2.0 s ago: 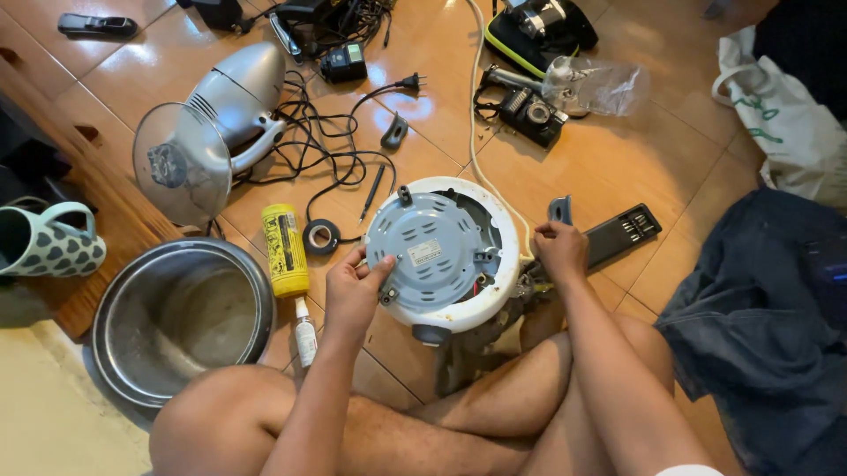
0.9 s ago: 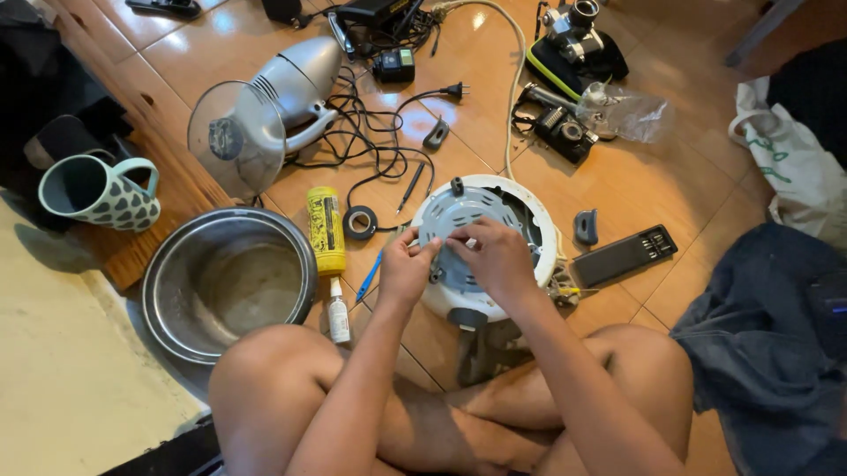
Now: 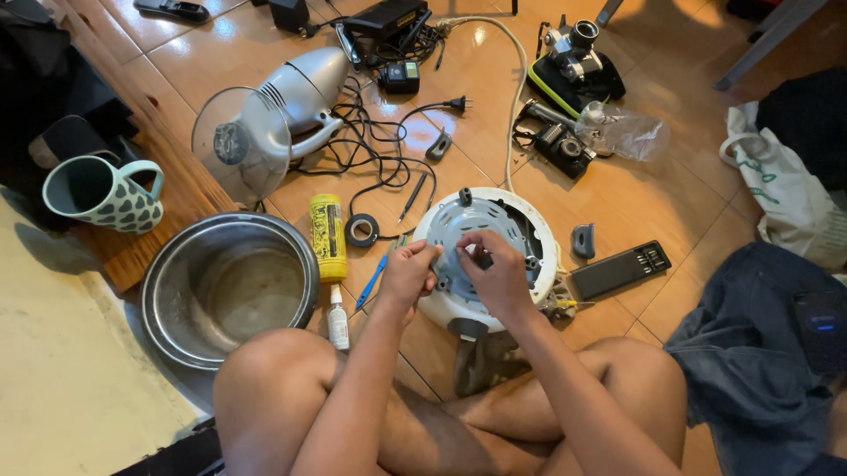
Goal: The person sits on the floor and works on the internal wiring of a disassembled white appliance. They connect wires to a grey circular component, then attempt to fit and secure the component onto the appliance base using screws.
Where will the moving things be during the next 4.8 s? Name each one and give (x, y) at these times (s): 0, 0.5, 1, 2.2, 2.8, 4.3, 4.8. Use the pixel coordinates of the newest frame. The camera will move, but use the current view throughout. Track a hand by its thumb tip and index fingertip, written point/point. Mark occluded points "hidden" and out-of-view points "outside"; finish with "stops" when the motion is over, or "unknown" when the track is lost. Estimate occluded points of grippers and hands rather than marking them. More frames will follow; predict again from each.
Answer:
grey round vented base plate: (475, 243) (472, 244) (476, 246) (549, 221) (515, 238) (627, 228) (620, 223)
left hand: (440, 250)/(444, 250) (445, 251)/(449, 252) (434, 248)/(447, 257) (467, 251)/(467, 243) (487, 264)/(487, 257) (411, 261)/(419, 250) (468, 280)/(468, 276)
right hand: (460, 252)/(460, 247) (448, 276)/(461, 246) (471, 288)/(461, 264) (545, 262)/(516, 255) (527, 283)/(496, 280) (641, 267)/(635, 260) (634, 249)/(645, 243)

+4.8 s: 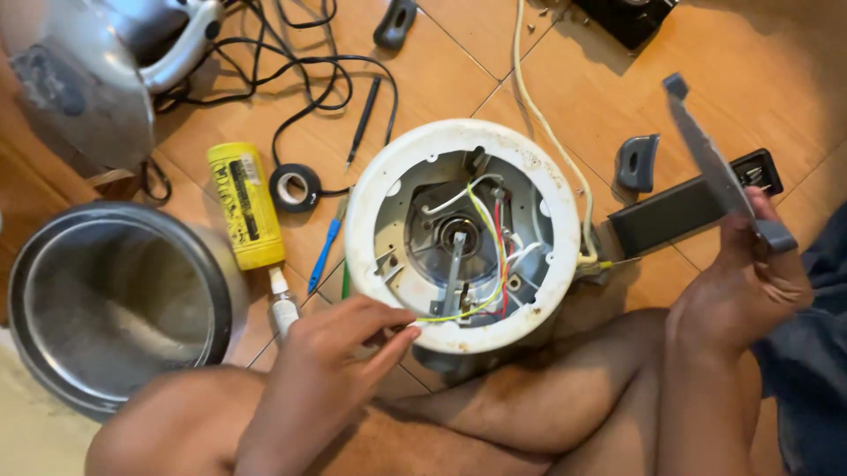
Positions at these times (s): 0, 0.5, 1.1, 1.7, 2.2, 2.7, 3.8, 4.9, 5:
grey round vented base plate: (715, 161) (767, 182) (737, 206) (685, 208) (678, 196) (686, 199) (742, 181) (652, 255) (591, 308)
white rice cooker body: (463, 235) (454, 237) (466, 240) (459, 101) (433, 93) (450, 159) (467, 216) (450, 257) (450, 257)
left hand: (415, 330)/(415, 322) (520, 365)/(497, 312) (569, 354)/(517, 351) (331, 201)/(379, 210) (193, 266)/(289, 118) (224, 307)/(333, 182) (545, 351)/(482, 335) (429, 383)/(435, 364) (470, 420)/(476, 373)
right hand: (733, 212)/(759, 203) (765, 228)/(802, 220) (745, 227)/(747, 218) (706, 225)/(711, 213) (697, 226)/(710, 215) (696, 237)/(721, 222) (740, 233)/(767, 226) (678, 297)/(707, 281) (620, 346)/(647, 313)

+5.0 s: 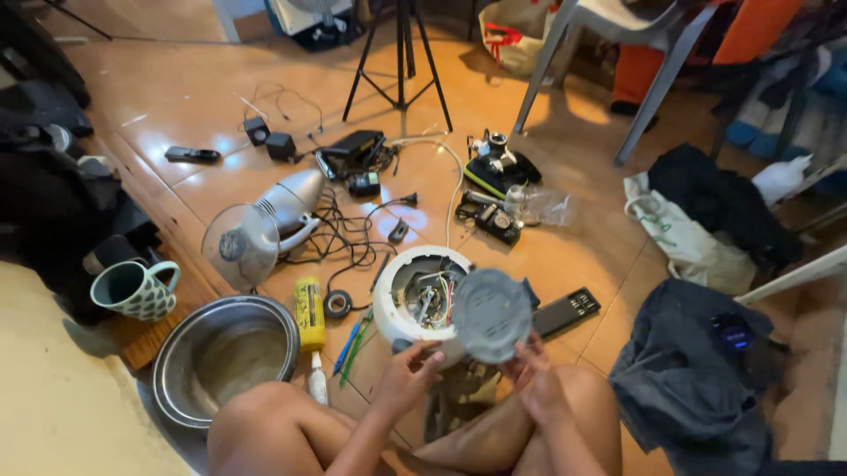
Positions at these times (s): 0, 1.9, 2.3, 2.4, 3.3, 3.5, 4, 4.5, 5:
grey round vented base plate: (492, 315) (433, 296) (431, 286) stops
left hand: (442, 356)/(444, 345) (394, 315)/(390, 306) (426, 331)/(417, 310) (424, 329)/(410, 305) (343, 307)/(313, 293) (396, 321)/(389, 291) (381, 320)/(372, 293) (395, 328)/(393, 300) (396, 328)/(391, 302)
right hand: (517, 348)/(526, 331) (469, 349)/(473, 317) (435, 334)/(440, 306) (430, 333)/(437, 304) (401, 327)/(399, 296) stops

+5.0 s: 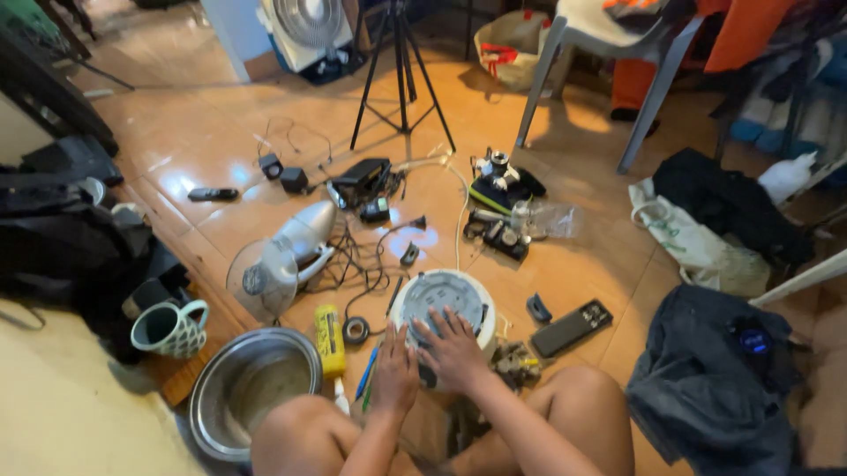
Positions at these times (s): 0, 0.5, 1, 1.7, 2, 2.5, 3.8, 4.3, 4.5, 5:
left hand: (412, 351)/(406, 326) (412, 348)/(412, 323) (413, 350)/(408, 322) (422, 356)/(418, 328) (421, 357)/(417, 329) (420, 357)/(417, 328) (422, 368)/(417, 335) (424, 357)/(418, 335) (430, 352)/(422, 329) (447, 351)/(441, 336)
right hand: (418, 353)/(413, 322) (417, 351)/(413, 320) (422, 356)/(419, 325) (428, 367)/(423, 330) (427, 367)/(422, 329) (428, 367)/(423, 331) (435, 370)/(425, 334) (441, 370)/(437, 336) (471, 375)/(469, 349) (469, 377)/(458, 370)

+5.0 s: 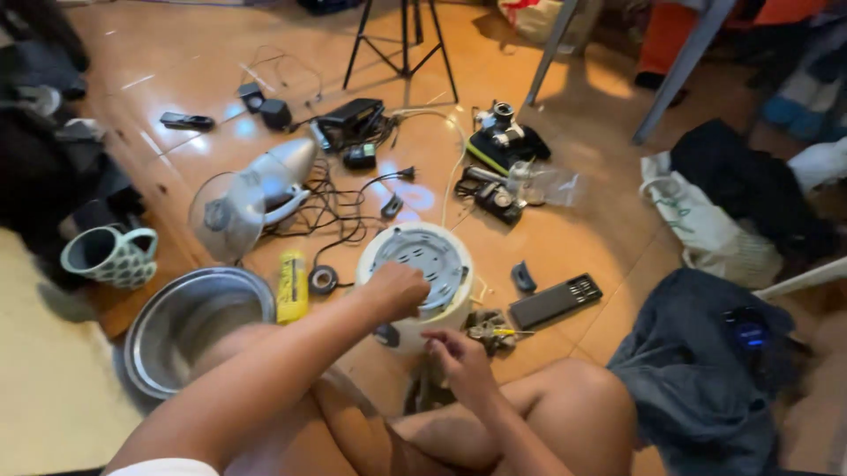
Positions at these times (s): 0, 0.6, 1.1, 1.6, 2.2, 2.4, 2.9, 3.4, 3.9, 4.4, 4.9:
grey round vented base plate: (420, 266) (419, 258) (417, 251) (418, 261) (428, 231) (414, 210) (420, 274) stops
left hand: (416, 311)/(412, 295) (415, 296)/(408, 297) (362, 236)/(360, 230) (376, 253)/(371, 243) (386, 243)/(381, 229) (370, 236)/(363, 221) (382, 292)/(379, 282) (378, 288)/(378, 278) (377, 290)/(379, 280) stops
right hand: (435, 341)/(424, 333) (471, 316)/(463, 309) (453, 271)/(454, 262) (447, 287)/(451, 269) (460, 248)/(467, 234) (449, 233)/(455, 215) (454, 292)/(458, 278) (450, 297)/(457, 283) (451, 295)/(458, 284) stops

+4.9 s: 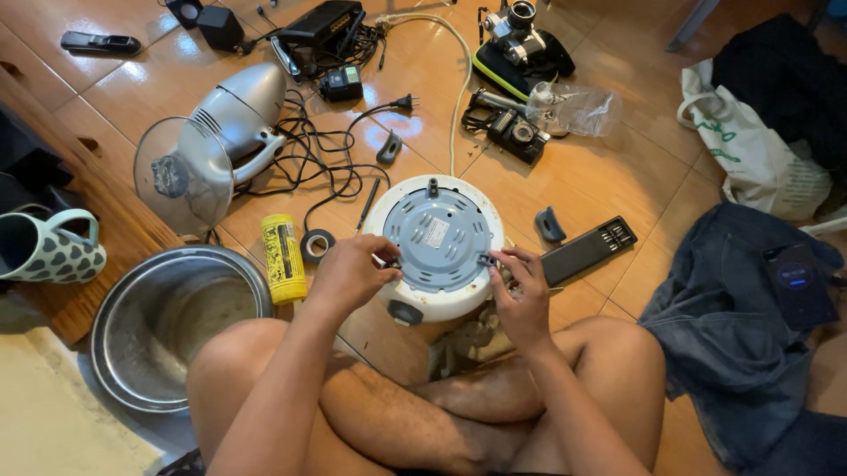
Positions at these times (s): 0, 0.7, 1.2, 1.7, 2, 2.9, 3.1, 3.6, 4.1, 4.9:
grey round vented base plate: (437, 238) (438, 239) (437, 239) (442, 236) (460, 232) (501, 238) (508, 246) (470, 277) (532, 282) (601, 275)
white rice cooker body: (433, 249) (433, 249) (433, 249) (433, 249) (433, 249) (433, 249) (433, 249) (433, 249) (429, 245) (401, 212)
left hand: (395, 278)/(396, 258) (398, 276)/(398, 261) (399, 278)/(400, 261) (403, 274)/(404, 255) (413, 264)/(413, 241) (466, 297)/(475, 282) (446, 276)/(472, 276) (420, 253)/(421, 226) (456, 302)/(446, 267) (376, 276)/(385, 254)
right hand: (493, 268)/(494, 250) (492, 269)/(493, 255) (491, 268)/(494, 256) (497, 269)/(500, 257) (496, 259)/(510, 256) (558, 240)/(538, 217) (545, 244)/(543, 224) (501, 264)/(501, 245) (568, 274)/(554, 265) (630, 286)/(626, 276)

